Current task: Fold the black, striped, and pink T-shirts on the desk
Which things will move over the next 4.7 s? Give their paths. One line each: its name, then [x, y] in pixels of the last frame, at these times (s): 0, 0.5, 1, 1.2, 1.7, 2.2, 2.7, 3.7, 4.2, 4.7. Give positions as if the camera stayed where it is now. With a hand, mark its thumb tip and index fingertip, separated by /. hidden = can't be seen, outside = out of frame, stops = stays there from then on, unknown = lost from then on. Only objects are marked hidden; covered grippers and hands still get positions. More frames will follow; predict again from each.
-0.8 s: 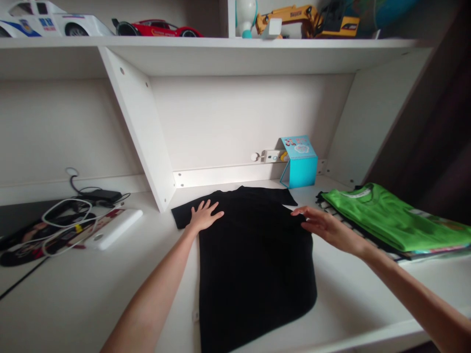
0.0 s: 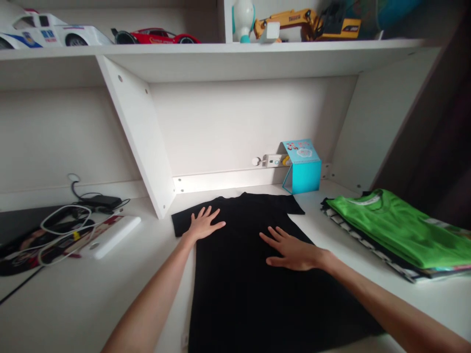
black T-shirt: [261, 270] [248, 255] [248, 255] [248, 255] [248, 255] [248, 255] [257, 262] [269, 262] [268, 258] [264, 261]
left hand: [224, 222]/[220, 209] [224, 223]/[220, 210] [220, 217]/[217, 208] [221, 217]/[216, 208] [220, 218]/[216, 208] [229, 217]/[223, 208] [181, 214]/[177, 212] [213, 182]/[210, 182] [230, 190]/[228, 190] [217, 212]/[216, 204]
right hand: [266, 257]/[262, 234] [255, 207]/[259, 198] [229, 212]/[233, 201] [225, 213]/[230, 201] [217, 314]/[218, 266] [229, 304]/[230, 262] outside/[164, 348] [249, 332]/[234, 322] [243, 346]/[231, 330] [257, 344]/[239, 326]

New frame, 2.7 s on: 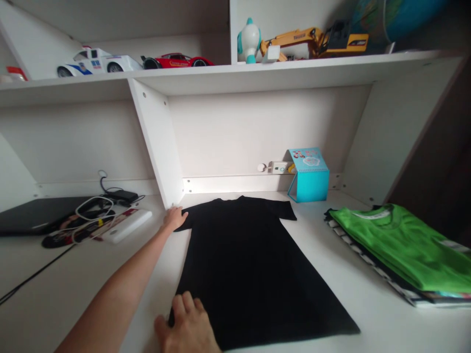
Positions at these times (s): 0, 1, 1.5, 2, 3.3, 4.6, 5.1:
black T-shirt: [252, 265] [262, 266] [262, 262] [258, 264] [257, 262] [263, 265] [258, 270]
left hand: [186, 213]/[183, 210] [217, 185]/[215, 185] [233, 194]/[231, 194] [219, 214]/[219, 206] [218, 216]/[217, 204] [222, 217]/[224, 208] [223, 218]/[224, 209]
right hand: outside/[159, 323] [231, 322]/[219, 311] [225, 334]/[216, 318] [236, 332]/[222, 315] [222, 208]/[224, 203] [273, 192]/[276, 192] [236, 213]/[237, 209]

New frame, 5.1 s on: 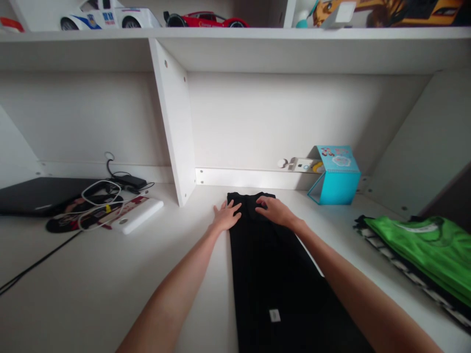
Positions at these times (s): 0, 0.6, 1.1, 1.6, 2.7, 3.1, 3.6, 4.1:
black T-shirt: [280, 273] [275, 270] [271, 254] [264, 251] stops
right hand: [258, 210]/[258, 205] outside/[338, 329] [275, 194]/[277, 195] [269, 194]/[271, 193] [245, 198]/[247, 198] [268, 192]/[269, 191] [269, 195]/[271, 193] [254, 203]/[255, 195]

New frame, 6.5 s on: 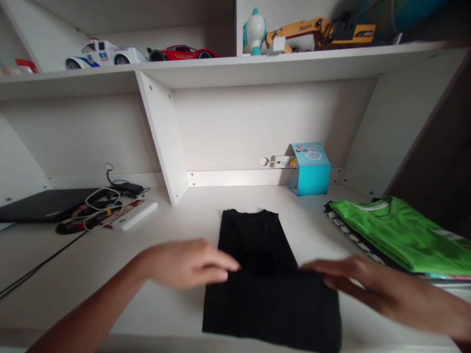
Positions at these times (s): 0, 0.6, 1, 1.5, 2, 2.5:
black T-shirt: [263, 279] [255, 239] [256, 246] [255, 210] [254, 231] [240, 243]
left hand: [227, 275]/[241, 274] [231, 209]/[233, 208] [231, 212]/[229, 210] [223, 217]/[224, 214] [243, 241]/[249, 231] [242, 244]/[240, 226]
right hand: [313, 260]/[295, 252] [269, 208]/[269, 207] [270, 208]/[272, 207] [292, 222]/[291, 221] [279, 232]/[272, 235] [266, 243]/[260, 228]

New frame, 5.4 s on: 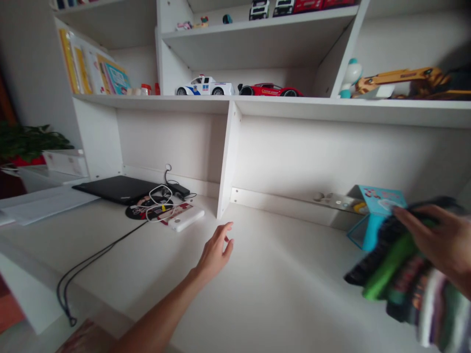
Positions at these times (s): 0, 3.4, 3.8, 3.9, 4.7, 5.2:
black T-shirt: [390, 233] [186, 240] stops
stack of folded clothes with green top: [412, 279] [189, 214] stops
green and gray striped T-shirt: [455, 319] outside [470, 330] [389, 247] [344, 303] [350, 320]
left hand: [232, 240]/[235, 226] outside [330, 186]/[321, 188] [324, 157]/[318, 158] [316, 265]/[311, 249] [304, 260]/[296, 250]

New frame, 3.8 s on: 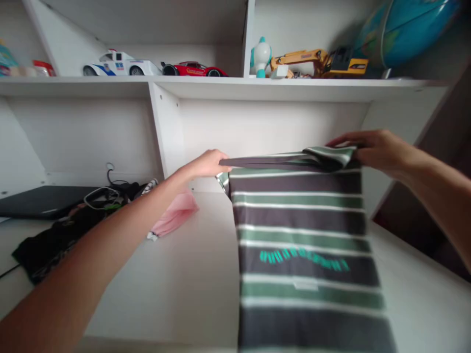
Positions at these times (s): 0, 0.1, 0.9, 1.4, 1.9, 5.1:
green and gray striped T-shirt: [303, 250] [280, 206] [263, 256] [268, 267] [263, 260] [272, 269]
left hand: [232, 167]/[230, 169] [230, 141]/[229, 142] [244, 233]/[245, 221] [237, 232]/[236, 225] [243, 231]/[239, 219] [244, 216]/[240, 207]

